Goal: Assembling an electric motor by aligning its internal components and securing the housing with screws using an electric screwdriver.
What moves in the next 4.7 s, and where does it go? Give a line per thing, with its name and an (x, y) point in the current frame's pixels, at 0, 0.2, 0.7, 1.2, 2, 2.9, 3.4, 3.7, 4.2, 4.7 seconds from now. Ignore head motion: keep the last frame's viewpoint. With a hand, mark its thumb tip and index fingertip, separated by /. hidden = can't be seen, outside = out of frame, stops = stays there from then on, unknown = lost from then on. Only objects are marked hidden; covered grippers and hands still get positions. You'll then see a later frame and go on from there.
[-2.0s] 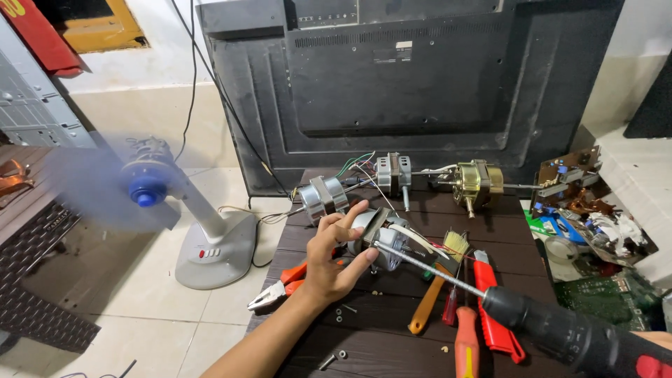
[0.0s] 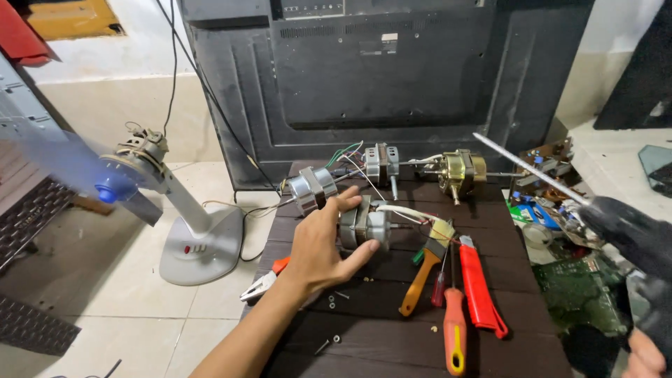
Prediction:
silver electric motor: (363, 226) (363, 228) (368, 243) (372, 245) (378, 245) (372, 254) (373, 254) (373, 249) stops
black cordless drill: (635, 242) (610, 279) (547, 263) (530, 255) stops
left hand: (375, 244)/(354, 205) (386, 261)/(348, 182) (385, 266)/(364, 219) (385, 272)/(367, 221) (382, 282)/(383, 219) (337, 285)/(327, 285) (346, 283)/(341, 282) (367, 270)/(373, 264) (366, 268)/(368, 261) (372, 273)/(367, 268)
right hand: (660, 307)/(630, 343) (627, 298)/(601, 343) (542, 252)/(520, 271) (517, 264)/(571, 297) (362, 312)/(356, 311) (416, 259)/(403, 254) (388, 265)/(390, 264) (389, 267)/(387, 266) (391, 268)/(381, 258) (392, 268)/(384, 263)

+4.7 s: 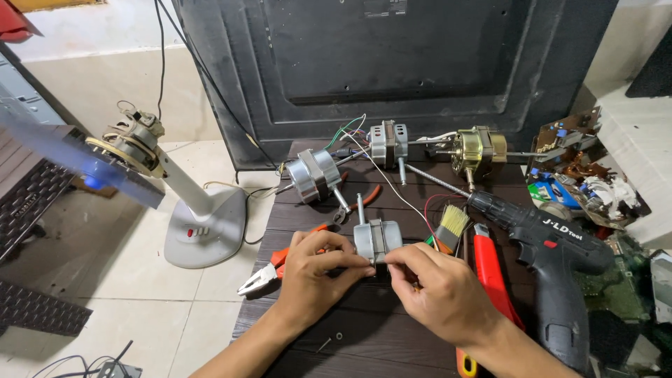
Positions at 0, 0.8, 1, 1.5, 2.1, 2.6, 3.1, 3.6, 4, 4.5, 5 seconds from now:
silver electric motor: (377, 242) (378, 242) (377, 242) (377, 242) (377, 242) (377, 242) (376, 243) (383, 244) (387, 247) stops
black cordless drill: (552, 247) (552, 247) (552, 247) (552, 247) (552, 247) (552, 247) (552, 247) (552, 247) (554, 244) (601, 265) (619, 287)
right hand: (396, 265)/(387, 260) (395, 268)/(392, 260) (394, 270)/(391, 260) (395, 267)/(393, 262) (391, 263)/(391, 256) (395, 264)/(393, 254) (395, 262)/(396, 261) (522, 243)/(594, 299) (513, 243)/(584, 281) (567, 274)/(620, 325) (584, 305)/(651, 339)

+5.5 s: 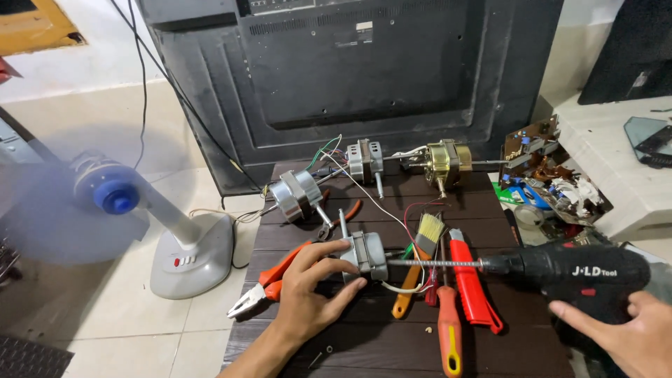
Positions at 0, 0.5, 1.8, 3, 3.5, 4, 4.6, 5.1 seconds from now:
black cordless drill: (586, 281) (609, 290) (578, 286) (579, 277) (580, 276) stops
right hand: (559, 308)/(636, 326) (571, 315)/(588, 341) (550, 311)/(618, 331) (546, 306)/(618, 316) (552, 301)/(604, 327) (548, 298)/(600, 329) (552, 303)/(611, 320) (550, 299)/(613, 320)

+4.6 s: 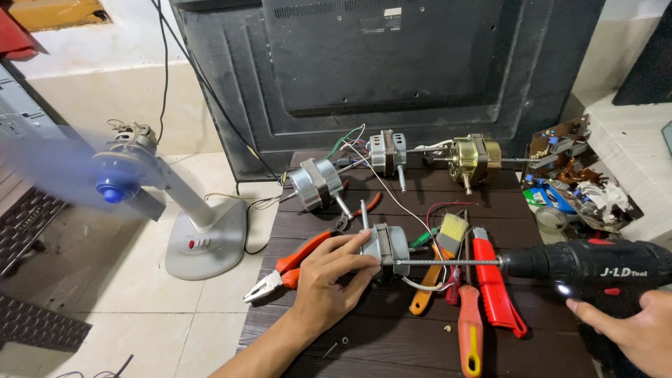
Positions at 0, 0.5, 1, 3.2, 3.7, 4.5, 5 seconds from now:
black cordless drill: (612, 278) (609, 277) (609, 277) (543, 235) stops
long metal screw: (331, 350) (331, 350) (331, 350) (331, 350) (347, 344) (372, 337) (373, 337)
left hand: (377, 266)/(376, 264) (379, 266)/(378, 262) (379, 267)/(377, 261) outside (348, 353)/(342, 343) (384, 288)/(378, 226) (383, 301)/(378, 234)
right hand: (577, 307)/(642, 330) (575, 304)/(644, 329) (573, 302)/(641, 328) (355, 343)/(340, 332) (361, 342)/(362, 346) (381, 342)/(381, 341) (383, 340)/(381, 338)

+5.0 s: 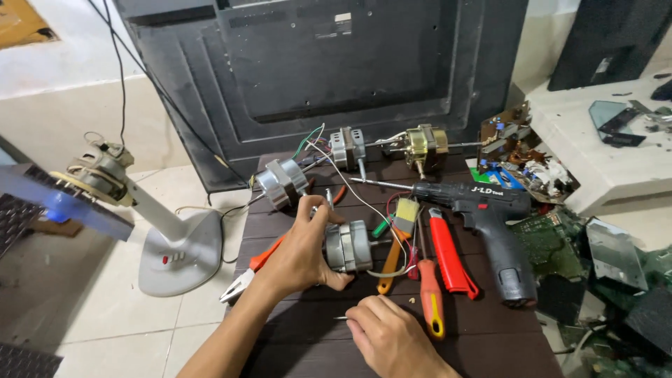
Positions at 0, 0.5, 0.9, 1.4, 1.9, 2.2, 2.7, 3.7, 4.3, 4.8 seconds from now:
silver electric motor: (348, 247) (344, 233) (347, 238) (342, 230) stops
long metal screw: (342, 317) (345, 319) (366, 275) (338, 237) (342, 231) (356, 235) (358, 242) (356, 243) hidden hidden
left hand: (348, 284)/(339, 223) (348, 273)/(338, 224) (356, 276)/(329, 220) (339, 242)/(333, 233) (346, 242)/(342, 238) (329, 235)/(333, 232) (333, 247)/(336, 238) stops
right hand: (352, 319)/(349, 318) (356, 320)/(351, 320) (376, 283)/(374, 284) (344, 246)/(342, 233) (347, 239)/(348, 233) (366, 241)/(361, 235) (369, 245)/(362, 243) (364, 246)/(356, 241) (362, 245)/(356, 242) (358, 242)/(358, 238)

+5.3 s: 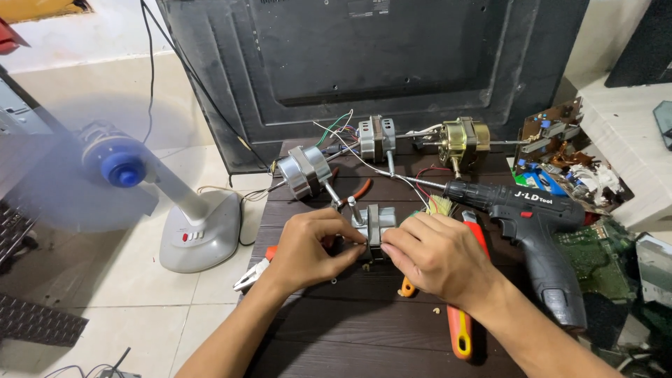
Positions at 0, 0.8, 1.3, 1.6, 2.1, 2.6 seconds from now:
right hand: (386, 242)/(389, 240) (386, 244)/(387, 240) (384, 244)/(388, 239) (384, 242)/(389, 240) (487, 213)/(538, 228) (479, 226)/(542, 258)

